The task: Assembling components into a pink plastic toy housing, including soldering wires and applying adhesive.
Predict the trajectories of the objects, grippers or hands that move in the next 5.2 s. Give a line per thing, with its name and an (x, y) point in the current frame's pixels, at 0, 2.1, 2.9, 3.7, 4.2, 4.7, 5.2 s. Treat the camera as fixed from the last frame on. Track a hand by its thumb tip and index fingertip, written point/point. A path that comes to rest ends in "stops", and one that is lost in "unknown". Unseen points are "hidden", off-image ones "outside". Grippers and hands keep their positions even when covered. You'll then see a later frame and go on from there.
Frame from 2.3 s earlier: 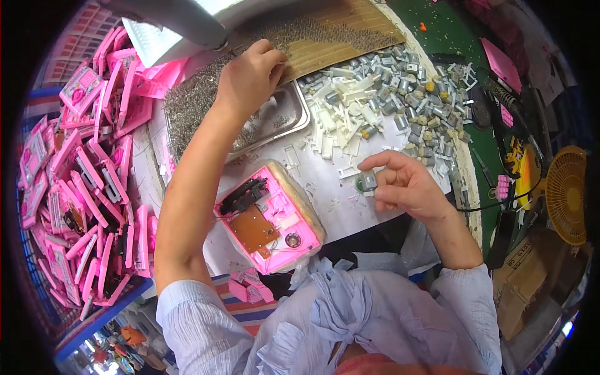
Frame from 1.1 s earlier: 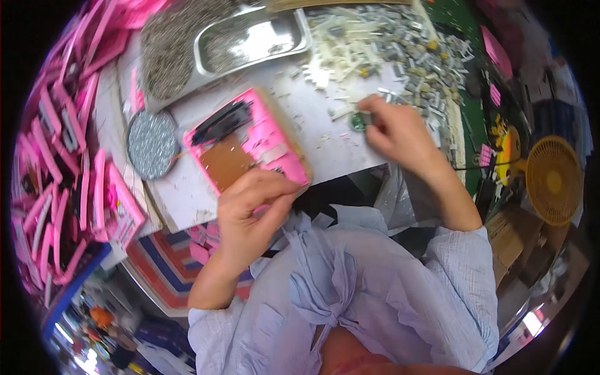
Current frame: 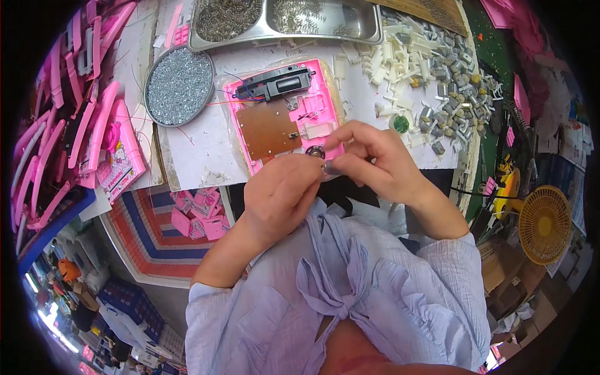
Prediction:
small grey motor with white shaft piece: (331, 169) (315, 100) (346, 124) (327, 122) (320, 130) (315, 130) (320, 109)
left hand: (318, 174)/(319, 168) (311, 141)/(308, 132) (319, 123)/(315, 125) (307, 151)/(298, 140) (304, 144)/(298, 134) (299, 148)/(288, 140) (240, 120)/(231, 119)
right hand: (331, 178)/(329, 147) (324, 110)/(326, 90) (356, 135)/(364, 116) (336, 131)/(341, 112) (333, 138)/(335, 119) (329, 139)/(332, 122) (326, 118)/(327, 98)

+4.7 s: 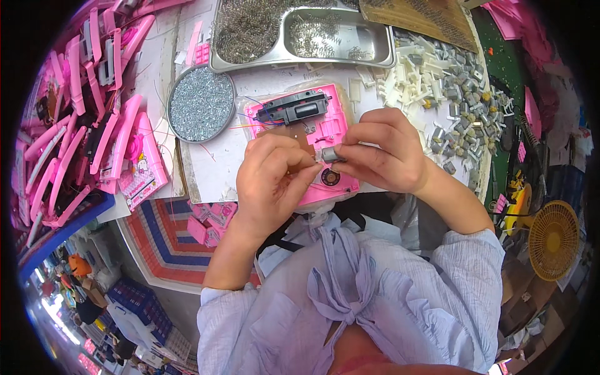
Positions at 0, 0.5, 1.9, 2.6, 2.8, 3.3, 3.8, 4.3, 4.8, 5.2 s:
small grey motor with white shaft piece: (330, 154) (335, 132) (394, 166) (403, 184) (410, 185) (434, 155) (418, 139) (396, 154) (387, 162) (387, 162)
grey electric screwdriver: hidden hidden hidden (274, 36) (276, 24) outside outside outside stops
left hand: (315, 170)/(304, 163) (259, 141)/(251, 140) outside (317, 114)/(316, 90) (325, 114)/(319, 89) (353, 99)/(344, 47) (382, 142)/(389, 121) (387, 183)/(395, 174) (383, 213)/(390, 209) (372, 250)/(379, 246)
right hand: (343, 162)/(345, 147) (340, 141)/(342, 121) (410, 168)/(392, 152) (404, 196)/(393, 173) (406, 198)/(400, 172) (425, 167)/(430, 145) (419, 151)/(417, 131) (398, 169)/(394, 146) (557, 249)/(568, 235) unknown

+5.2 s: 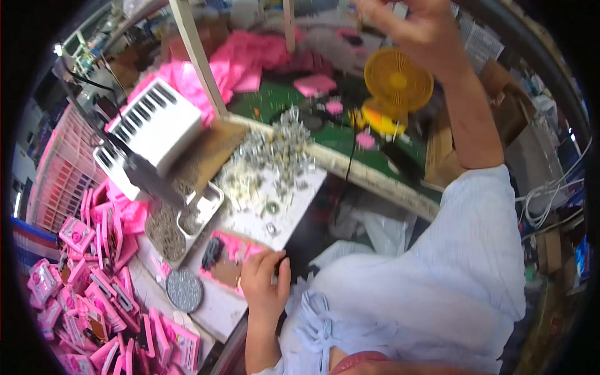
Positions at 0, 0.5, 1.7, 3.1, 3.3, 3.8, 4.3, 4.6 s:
clear needle cap: hidden hidden (255, 240) hidden hidden hidden (267, 257) (268, 257)
left hand: (267, 272)/(262, 267) (280, 274)/(276, 268) (250, 238)/(255, 236) (301, 259)/(268, 231) (299, 257)/(265, 232) (295, 255)/(269, 230) stops
right hand: (317, 25)/(308, 8) (305, 152)/(306, 152) (268, 241)/(272, 251) (263, 224)/(256, 237) (262, 225)/(255, 237) (262, 222)/(254, 234) (261, 222)/(255, 236) (261, 223)/(255, 239)

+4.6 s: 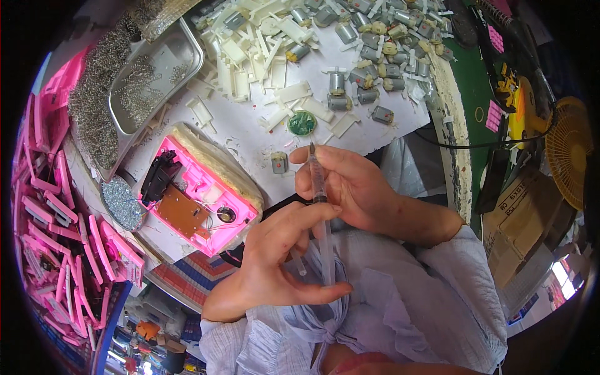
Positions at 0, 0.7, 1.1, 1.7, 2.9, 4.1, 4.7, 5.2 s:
clear plastic syringe: (321, 206) (352, 203) (360, 206) (361, 203) (365, 197) (363, 197) (355, 200) (355, 200)
left hand: (342, 285)/(336, 208) (372, 275)/(363, 193) (382, 273)/(369, 198) (386, 259)/(372, 197) (386, 265)/(371, 187) (377, 266)/(365, 191) (379, 263)/(367, 194) (380, 262)/(367, 197)
right hand: (321, 145)/(292, 158) (332, 182)/(319, 163) (337, 180)/(326, 171) (338, 183)/(326, 166) (338, 179)/(328, 162) (343, 183)/(326, 162) (340, 187)/(323, 166) (341, 190)/(322, 168)

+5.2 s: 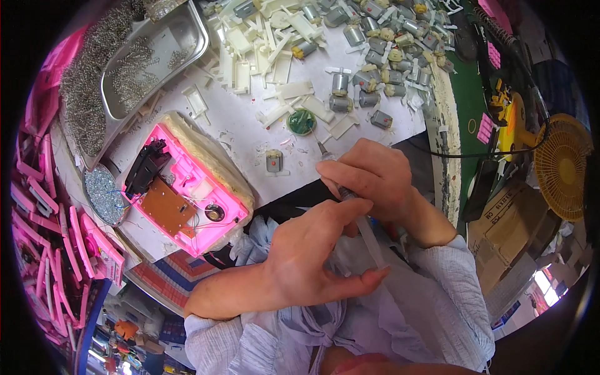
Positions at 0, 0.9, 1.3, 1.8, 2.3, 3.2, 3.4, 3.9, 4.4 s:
clear plastic syringe: (352, 202) (381, 170) (376, 171) (354, 199) (353, 199) (370, 183) (379, 165) stops
left hand: (375, 266)/(367, 200) (358, 272)/(337, 184) (358, 264)/(342, 184) (377, 266)/(364, 190) (375, 262)/(368, 195) (364, 281)/(337, 173) (359, 280)/(342, 183) (359, 269)/(342, 183) (354, 268)/(344, 187)
right hand: (336, 192)/(320, 168) (339, 158)/(334, 141) (339, 164)/(331, 140) (335, 183)/(321, 159) (334, 187)/(319, 161) (334, 164)/(330, 144) (337, 154)/(332, 137) (335, 151)/(327, 133) (333, 150)/(327, 137)

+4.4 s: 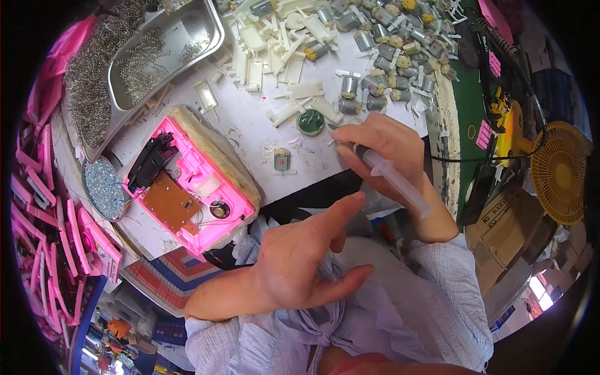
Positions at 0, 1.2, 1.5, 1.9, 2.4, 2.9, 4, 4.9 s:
clear plastic syringe: (381, 167) (396, 174) (364, 198) (358, 202) (358, 203) (360, 206) (380, 197) (386, 180)
left hand: (359, 266)/(354, 186) (359, 257)/(355, 191) (380, 275)/(376, 184) (376, 263)/(377, 201) (377, 264)/(379, 207) (378, 265)/(379, 209) (376, 279)/(360, 175) (363, 268)/(359, 187)
right hand: (340, 151)/(336, 137) (351, 161)/(345, 140) (343, 181)/(328, 159) (342, 188)/(329, 166) (342, 193)/(330, 169) (343, 194)/(330, 169) (343, 187)/(339, 157) (350, 164)/(341, 142)

